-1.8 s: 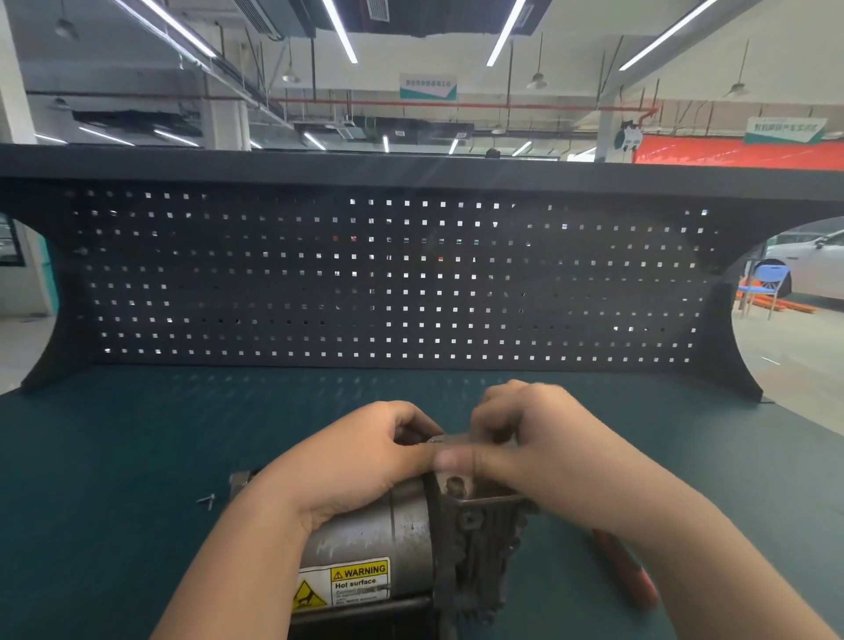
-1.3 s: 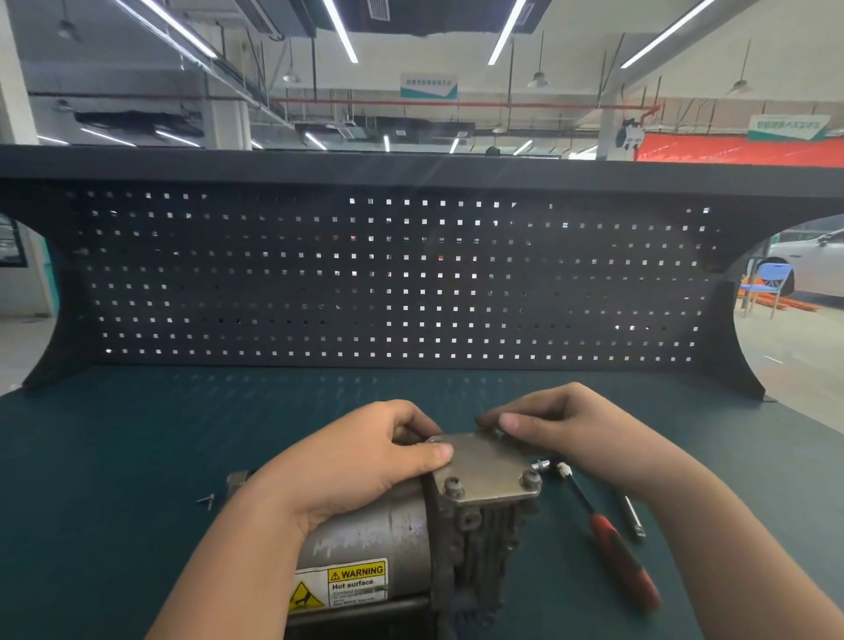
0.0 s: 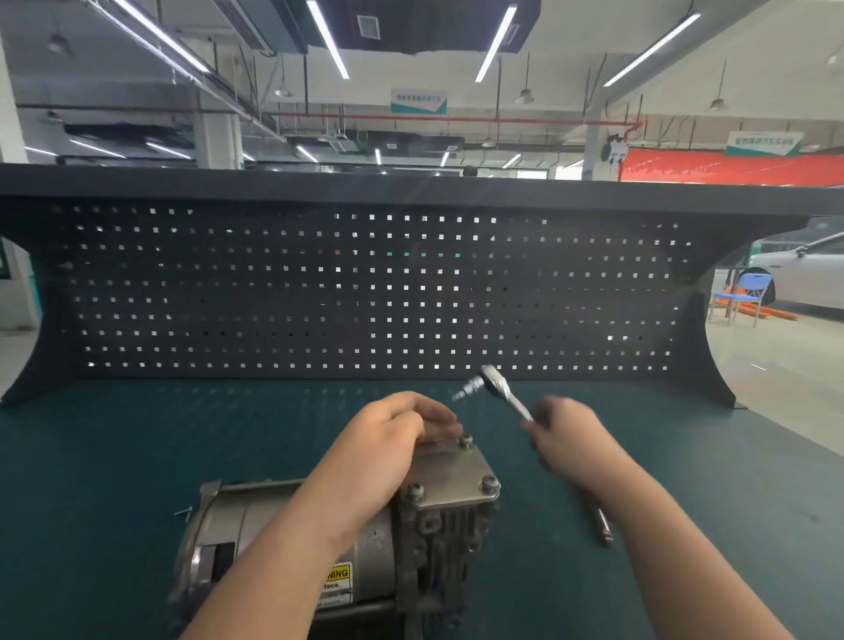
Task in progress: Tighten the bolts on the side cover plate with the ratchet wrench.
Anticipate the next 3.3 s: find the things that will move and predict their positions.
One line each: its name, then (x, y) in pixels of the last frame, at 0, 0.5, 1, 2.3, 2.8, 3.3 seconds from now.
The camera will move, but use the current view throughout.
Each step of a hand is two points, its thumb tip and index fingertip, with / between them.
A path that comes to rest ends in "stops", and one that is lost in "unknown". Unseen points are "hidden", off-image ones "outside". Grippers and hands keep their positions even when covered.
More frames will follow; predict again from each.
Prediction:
ratchet wrench with red handle: (543, 433) (538, 395) (549, 412) hidden (596, 484) (572, 493)
metal compressor unit with yellow warning label: (353, 554) (352, 555) (350, 560) (360, 570) (353, 579) (343, 576)
left hand: (411, 425)/(458, 422) (394, 403)/(446, 402) (388, 454)/(449, 422) (435, 436)/(440, 448) (433, 438)/(442, 437) (458, 446)/(459, 447)
right hand: (525, 424)/(535, 435) (483, 405)/(470, 372) (504, 425)/(498, 407) unknown

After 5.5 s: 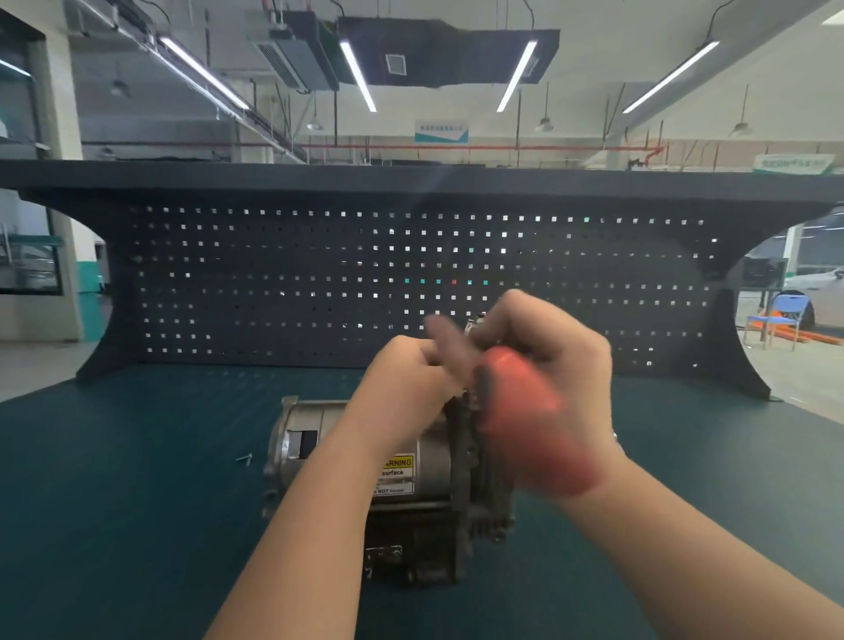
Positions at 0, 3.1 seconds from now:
ratchet wrench with red handle: (498, 376) (609, 338)
right hand: (425, 322)/(487, 370) (532, 289)/(539, 316)

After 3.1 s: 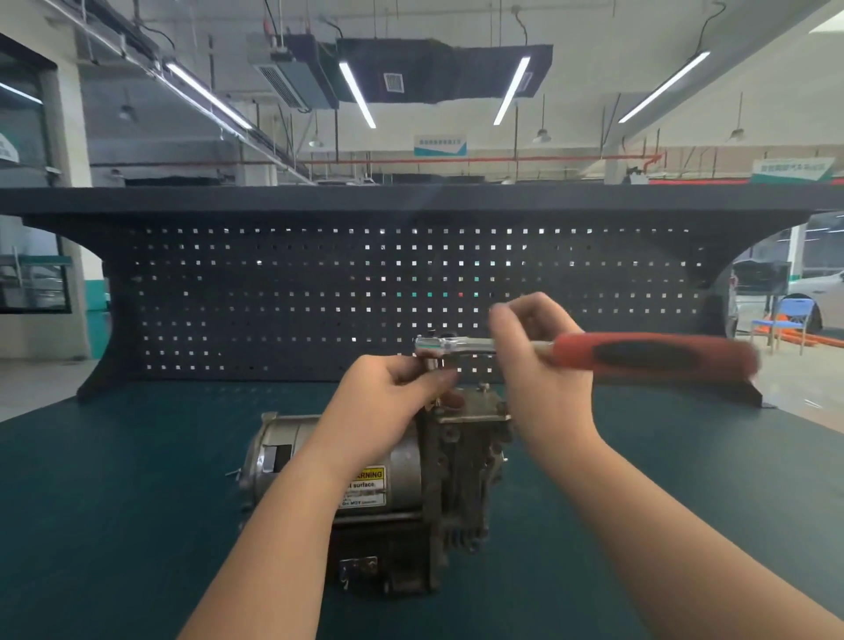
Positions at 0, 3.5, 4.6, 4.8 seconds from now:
ratchet wrench with red handle: (561, 351) (505, 414) (467, 386) (486, 402)
right hand: (488, 305)/(496, 331) (447, 334)/(431, 311) (446, 339)/(418, 282) (445, 335)/(426, 297)

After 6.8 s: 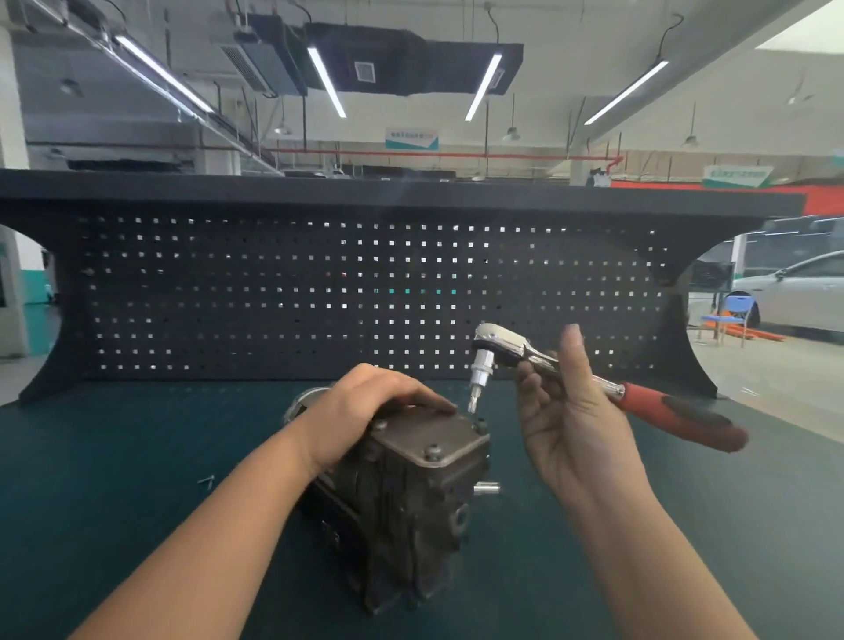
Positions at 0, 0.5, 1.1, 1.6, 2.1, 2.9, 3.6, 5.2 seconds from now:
ratchet wrench with red handle: (616, 393) (592, 410) (608, 401) (606, 403) (616, 405) (570, 459) (620, 408) (472, 506)
metal compressor unit with yellow warning label: (393, 491) (376, 497) (376, 502) (373, 501) (371, 504) (371, 505) (364, 505) (360, 529)
left hand: (412, 385)/(459, 409) (412, 415)/(467, 428) (413, 373)/(449, 389) (394, 362)/(437, 386) (428, 400)/(449, 393) (444, 398)/(456, 390) (459, 404)/(452, 389) (451, 388)/(462, 447)
right hand: (564, 329)/(544, 344) (498, 358)/(525, 371) (507, 352)/(548, 388) (501, 354)/(543, 391) (499, 352)/(552, 391) (478, 351)/(512, 420) (506, 328)/(529, 396) (435, 410)/(443, 409)

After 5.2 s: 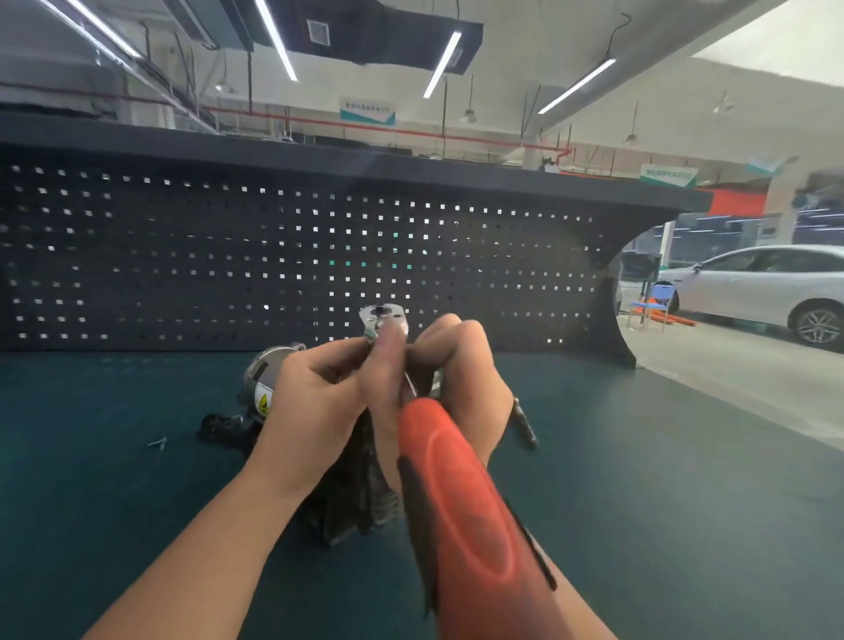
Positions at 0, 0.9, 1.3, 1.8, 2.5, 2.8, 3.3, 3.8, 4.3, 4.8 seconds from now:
ratchet wrench with red handle: (425, 420) (425, 415) (540, 338) (536, 340) (355, 382) (333, 359) (529, 326) (302, 348) (499, 344) (484, 389)
metal compressor unit with yellow warning label: (330, 442) (325, 442) (335, 442) (337, 437) (341, 446) (342, 449) (344, 455) (331, 451) (331, 452) (329, 443)
left hand: (410, 324)/(417, 378) (390, 339)/(416, 378) (407, 345)/(418, 361) (408, 344)/(414, 364) unknown
right hand: (395, 347)/(403, 338) (383, 327)/(391, 379) (512, 295)/(495, 309) (494, 305)/(474, 322) (341, 335)/(345, 366) (340, 324)/(344, 351) (447, 299)/(483, 329) (331, 343)/(324, 330) (425, 291)/(464, 343) (428, 279)/(448, 346)

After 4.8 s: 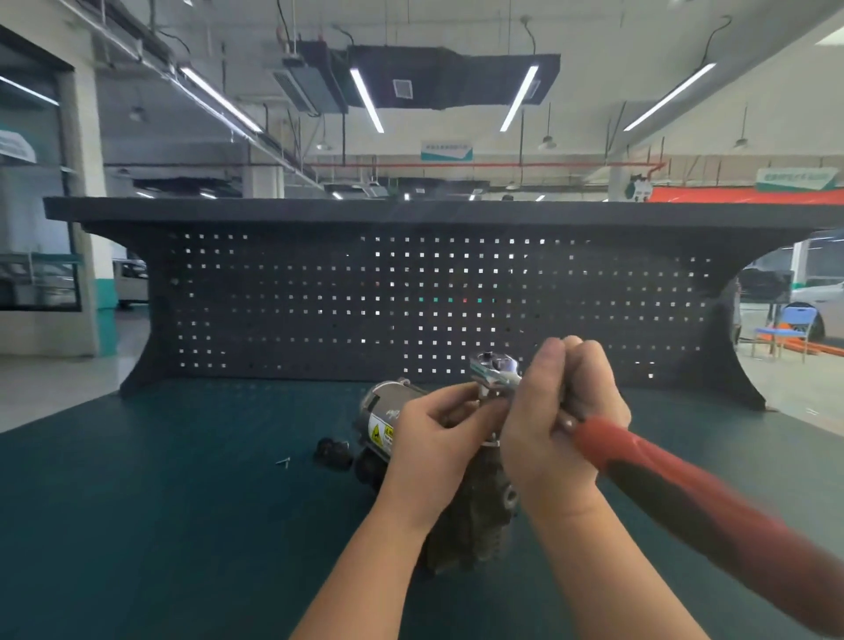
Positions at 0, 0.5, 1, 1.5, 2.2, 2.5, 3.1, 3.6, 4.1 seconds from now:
ratchet wrench with red handle: (591, 435) (627, 376) (627, 375) (626, 374) (602, 380) (514, 473) (556, 457) (607, 383) (644, 420)
metal compressor unit with yellow warning label: (442, 475) (455, 477) (465, 467) (452, 473) (446, 474) (435, 474) (436, 474) (447, 475) (450, 478)
left hand: (511, 399)/(523, 408) (510, 389)/(523, 421) (532, 378)/(519, 418) (511, 386)/(526, 404) (510, 393)/(526, 411) (499, 423)/(516, 431) (521, 413)/(525, 416) (514, 395)/(530, 398) (509, 392)/(524, 399)
right hand: (530, 330)/(553, 393) (606, 336)/(588, 362) unknown

